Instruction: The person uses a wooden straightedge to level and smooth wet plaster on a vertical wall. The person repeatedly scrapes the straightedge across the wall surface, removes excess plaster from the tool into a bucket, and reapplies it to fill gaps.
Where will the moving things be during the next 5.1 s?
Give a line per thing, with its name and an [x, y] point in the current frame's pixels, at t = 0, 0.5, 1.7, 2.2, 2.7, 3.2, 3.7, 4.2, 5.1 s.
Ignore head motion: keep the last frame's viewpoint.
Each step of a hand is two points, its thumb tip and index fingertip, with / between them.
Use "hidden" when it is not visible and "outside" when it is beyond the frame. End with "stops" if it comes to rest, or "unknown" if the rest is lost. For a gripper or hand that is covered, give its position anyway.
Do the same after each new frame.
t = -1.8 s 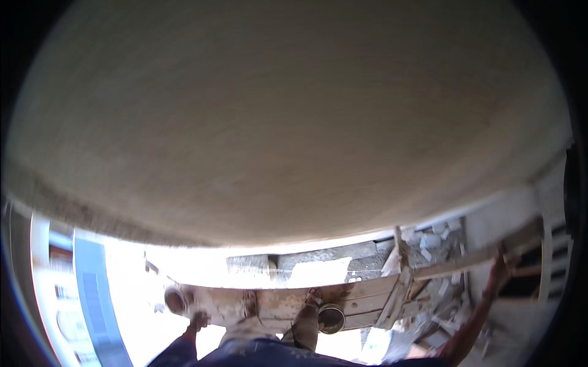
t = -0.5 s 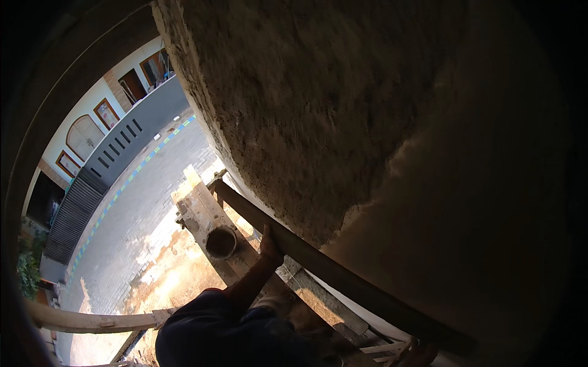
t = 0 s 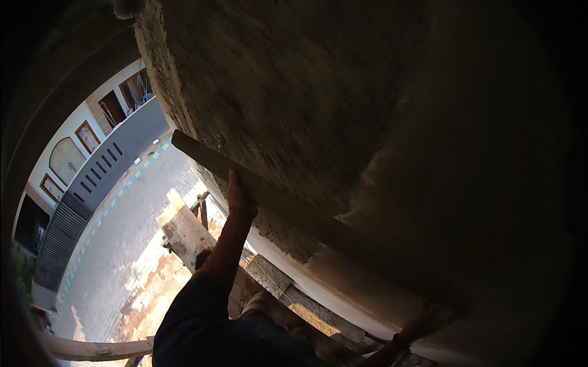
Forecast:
long wooden straightedge: [299, 216] [247, 123] [239, 96] [262, 97] [266, 88] [282, 98] [269, 63] [277, 76] [256, 34]
left hand: [230, 170]/[244, 168] [195, 93]/[210, 92] [197, 72]/[200, 78] [189, 61]/[197, 61] [181, 53]/[187, 52] [198, 60]/[203, 59] [177, 40]/[184, 40] [198, 47]/[206, 48] [170, 28]/[178, 28]
right hand: [438, 303]/[459, 306] [435, 251]/[456, 238] [442, 226]/[456, 211] [415, 186]/[419, 161] [422, 164]/[413, 128] [443, 191]/[447, 162] [416, 115]/[400, 68] [460, 177]/[468, 141] [409, 76]/[378, 17]

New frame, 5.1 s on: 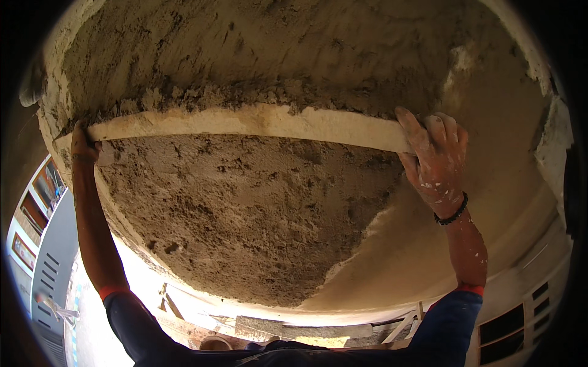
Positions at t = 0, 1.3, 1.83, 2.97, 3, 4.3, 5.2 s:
long wooden straightedge: [221, 122] [249, 318] outside outside outside [253, 198] [192, 116]
left hand: [82, 118]/[91, 116] [201, 313]/[210, 312] outside outside outside [207, 188]/[199, 198] [132, 100]/[119, 112]
right hand: [407, 153]/[399, 114] [425, 231]/[427, 218] [386, 296]/[382, 271] outside [299, 366]/outside [438, 225]/[441, 212] [410, 177]/[413, 151]

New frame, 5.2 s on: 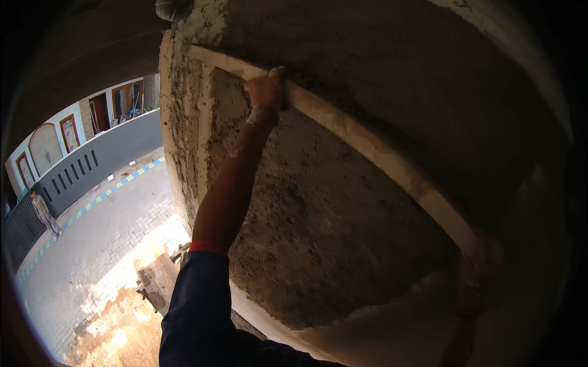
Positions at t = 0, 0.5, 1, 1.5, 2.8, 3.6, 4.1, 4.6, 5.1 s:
long wooden straightedge: [340, 124] [381, 117] [398, 126] [436, 146] [457, 63] [341, 107] [340, 138] [396, 8] [383, 45]
left hand: [283, 79]/[261, 81] [280, 40]/[279, 53] [282, 43]/[280, 60] [289, 40]/[288, 58] outside [289, 66]/[274, 83] [298, 91]/[280, 107] outside [287, 1]/[287, 16]
right hand: [466, 249]/[477, 229] [491, 242]/[505, 221] [494, 232]/[507, 208] [513, 233]/[526, 212] [541, 163]/[551, 137] [498, 240]/[512, 218] [483, 264]/[498, 248] [538, 153]/[551, 130] [521, 181]/[533, 157]

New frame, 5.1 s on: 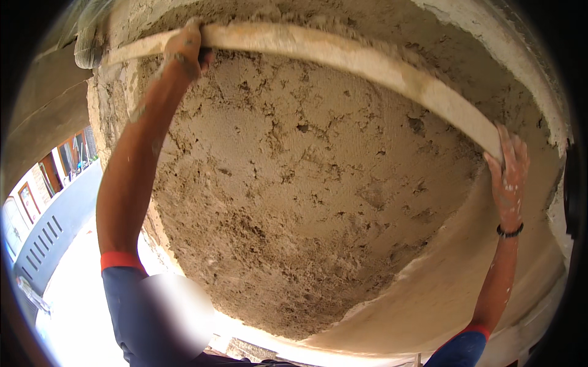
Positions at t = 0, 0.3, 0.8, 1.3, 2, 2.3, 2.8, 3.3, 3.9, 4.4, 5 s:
long wooden straightedge: [312, 46] [281, 182] [286, 285] [292, 365] outside outside [279, 358] [298, 325] [271, 305] [277, 347] [282, 358]
left hand: [201, 21]/[204, 38] [209, 134]/[216, 148] [214, 261]/[224, 267] [244, 353]/[254, 353] outside/[215, 358] outside/[221, 359] [247, 348]/[254, 344] [269, 314]/[262, 316] [246, 292]/[240, 293] [237, 336]/[239, 335] [260, 353]/[259, 352]
right hand: [492, 153]/[500, 126] [463, 237]/[470, 217] [451, 273]/[452, 261] [449, 302]/[450, 292] outside outside/[218, 366] [395, 337]/[387, 333] [422, 335]/[421, 327] [400, 329]/[400, 318] [389, 358]/[389, 346] outside/[398, 355]

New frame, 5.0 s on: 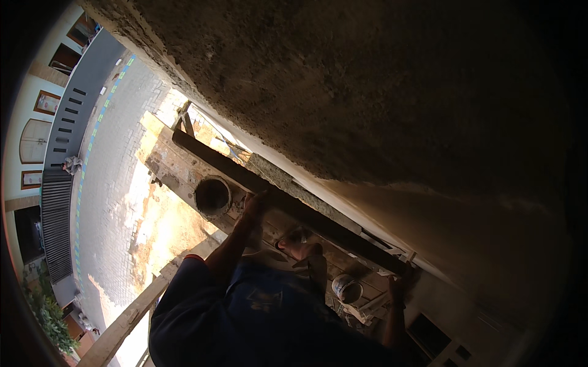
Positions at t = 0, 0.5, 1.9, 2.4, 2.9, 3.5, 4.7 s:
long wooden straightedge: [289, 206] [307, 204] [279, 160] [290, 162] [297, 165] [305, 178] [241, 216]
left hand: [265, 193]/[265, 190] [289, 192]/[290, 193] [255, 143]/[260, 148] [266, 144]/[270, 147] [276, 150]/[280, 151] [282, 166]/[287, 163] [229, 209]/[234, 200]
right hand: [392, 273]/[409, 262] [385, 245]/[388, 241] [343, 198]/[344, 194] [362, 206]/[361, 203] [376, 217]/[375, 212] [389, 235]/[392, 230] [295, 270]/[300, 206]

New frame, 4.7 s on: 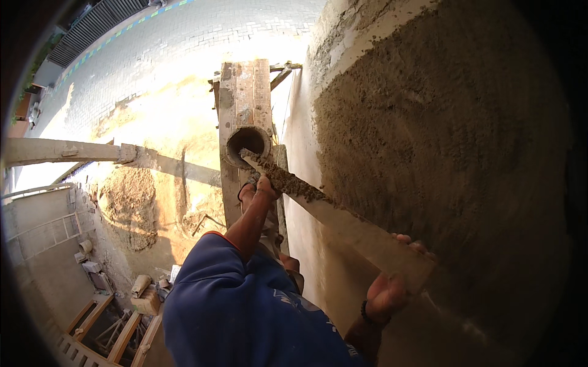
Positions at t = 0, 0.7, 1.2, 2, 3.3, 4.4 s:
long wooden straightedge: [308, 197] [301, 184] [280, 169] [328, 242] [324, 166] [328, 154]
left hand: [268, 171]/[278, 171] [288, 178]/[290, 155] [267, 156]/[267, 153] [314, 202]/[311, 209] [325, 140]/[318, 144] [329, 114]/[324, 117]
right hand: [405, 281]/[428, 251] [361, 230]/[401, 201] [379, 250]/[421, 199] outside/[379, 365] [331, 251]/[332, 250] [330, 239]/[337, 242]

